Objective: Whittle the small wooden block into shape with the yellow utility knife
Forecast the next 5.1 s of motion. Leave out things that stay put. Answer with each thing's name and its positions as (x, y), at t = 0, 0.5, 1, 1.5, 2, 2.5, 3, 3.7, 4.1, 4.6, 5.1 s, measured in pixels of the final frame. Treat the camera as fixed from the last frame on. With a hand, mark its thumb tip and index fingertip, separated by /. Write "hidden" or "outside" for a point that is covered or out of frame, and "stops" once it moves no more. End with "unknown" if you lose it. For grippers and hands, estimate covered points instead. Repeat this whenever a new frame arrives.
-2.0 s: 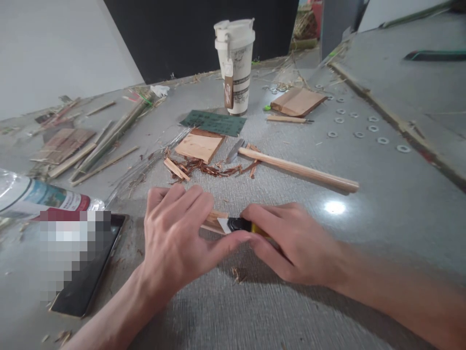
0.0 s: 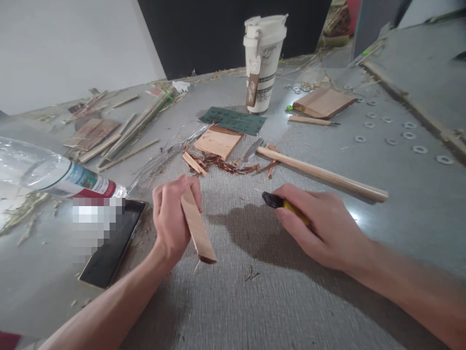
small wooden block: (197, 226) (198, 229) (196, 214) (206, 204) (223, 215) (241, 227) (235, 221) (233, 217) (234, 219) stops
yellow and black utility knife: (288, 207) (286, 208) (283, 213) (284, 215) (282, 222) (302, 209) (283, 222) (275, 231) stops
left hand: (189, 176)/(197, 213) (188, 176)/(199, 214) (168, 171)/(194, 203) (175, 171)/(194, 194) unknown
right hand: (276, 209)/(281, 214) (274, 210)/(279, 214) (274, 216)/(274, 217) (274, 217)/(274, 219) (275, 230)/(275, 229) (291, 213)/(284, 211) (277, 227)/(272, 224) (267, 238)/(266, 233) (271, 235)/(270, 232) (268, 239)/(267, 233) (267, 239)/(268, 235)

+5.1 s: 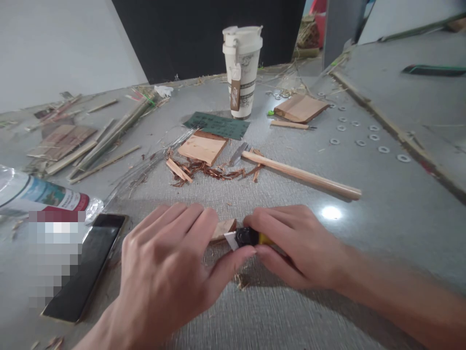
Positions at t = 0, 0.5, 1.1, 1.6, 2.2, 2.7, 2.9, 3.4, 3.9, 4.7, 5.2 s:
small wooden block: (220, 230) (219, 230) (219, 231) (219, 234) (219, 234) (219, 234) (220, 233) (220, 241) stops
yellow and black utility knife: (260, 238) (260, 235) (261, 233) (284, 201) (263, 241) (263, 242) (263, 241) (272, 221) (265, 249) (267, 245) (266, 244)
left hand: (245, 243)/(211, 249) (246, 240)/(207, 253) (245, 240)/(207, 251) (243, 241)/(206, 251) (251, 246)/(212, 249) (253, 245)/(213, 248) (252, 246)/(210, 248) (249, 245)/(208, 258) (257, 253)/(208, 257) (248, 246)/(207, 261) (252, 250)/(206, 262)
right hand: (251, 249)/(254, 243) (251, 247)/(257, 241) (254, 244)/(256, 238) (272, 206)/(268, 202) (256, 251)/(261, 246) (256, 251)/(258, 246) (256, 249)/(260, 245) (265, 227)/(263, 224) (259, 256)/(262, 250) (259, 253)/(263, 246) (259, 253)/(261, 244)

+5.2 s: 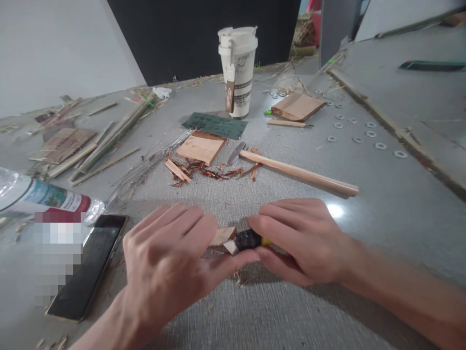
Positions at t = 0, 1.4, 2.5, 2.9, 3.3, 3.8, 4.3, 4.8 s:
small wooden block: (220, 236) (220, 241) (220, 237) (221, 236) (222, 236) (223, 240) (200, 216) (218, 221)
yellow and black utility knife: (262, 240) (264, 241) (270, 229) (266, 239) (265, 241) (272, 208) (287, 205) (289, 232)
left hand: (248, 246)/(204, 259) (253, 248)/(204, 257) (239, 233)/(204, 254) (252, 248)/(208, 253) (256, 251)/(210, 253) (245, 240)/(207, 256) (165, 186)/(180, 210) (173, 184)/(186, 188)
right hand: (256, 249)/(258, 240) (258, 249)/(261, 242) (263, 235)/(265, 232) (258, 248)/(262, 241) (258, 249)/(261, 243) (265, 213)/(264, 210) (265, 219)/(268, 202) (255, 244)/(272, 231)

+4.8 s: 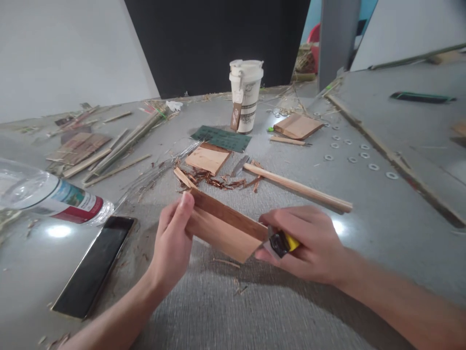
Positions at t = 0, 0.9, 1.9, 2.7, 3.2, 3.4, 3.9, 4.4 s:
small wooden block: (224, 227) (232, 234) (225, 227) stops
yellow and black utility knife: (288, 241) (276, 247) (277, 218) (267, 231) (265, 231) (264, 229) (293, 189) (270, 231)
left hand: (188, 192)/(196, 196) (226, 227)/(228, 233) (234, 233)/(214, 236) (225, 231)/(208, 239) (229, 230)/(209, 239) (227, 228)/(207, 238) (238, 233)/(209, 239) (233, 230)/(210, 240)
right hand: (257, 250)/(272, 239) (258, 249)/(262, 245) (267, 224)/(265, 222) (256, 241)/(263, 232) (255, 243)/(260, 233) (256, 239)/(260, 231) (277, 193)/(281, 196) (260, 238)/(268, 235)

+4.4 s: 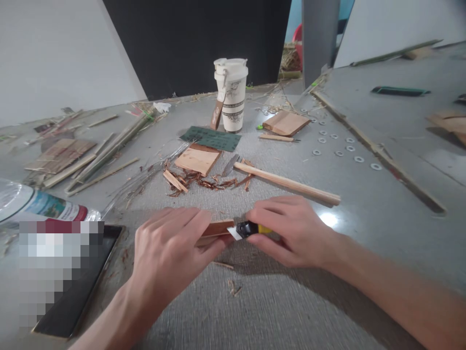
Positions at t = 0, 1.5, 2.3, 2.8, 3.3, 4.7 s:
small wooden block: (213, 230) (218, 233) (218, 234) (221, 236) (221, 235) (219, 232)
yellow and black utility knife: (260, 229) (265, 223) (262, 229) (267, 207) (270, 222) (262, 232)
left hand: (223, 231)/(200, 243) (232, 234)/(203, 248) (224, 232)/(205, 248) (233, 236)/(205, 248) (233, 236)/(206, 248) (224, 232)/(204, 248)
right hand: (250, 237)/(258, 234) (253, 232)/(260, 230) (252, 240)/(260, 236) (256, 211)/(259, 210) (258, 231)/(264, 227) (252, 240)/(261, 229)

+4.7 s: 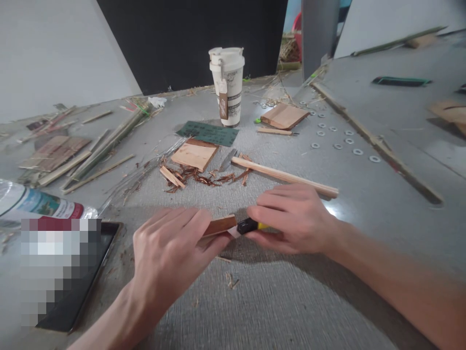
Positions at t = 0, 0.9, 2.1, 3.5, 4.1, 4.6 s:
yellow and black utility knife: (259, 226) (263, 229) (260, 225) (259, 220) (258, 219) (275, 202)
right hand: (249, 234)/(258, 223) (251, 240)/(263, 230) (249, 235)/(260, 226) (249, 228)/(260, 222) (248, 224)/(258, 219) (260, 207)/(265, 204)

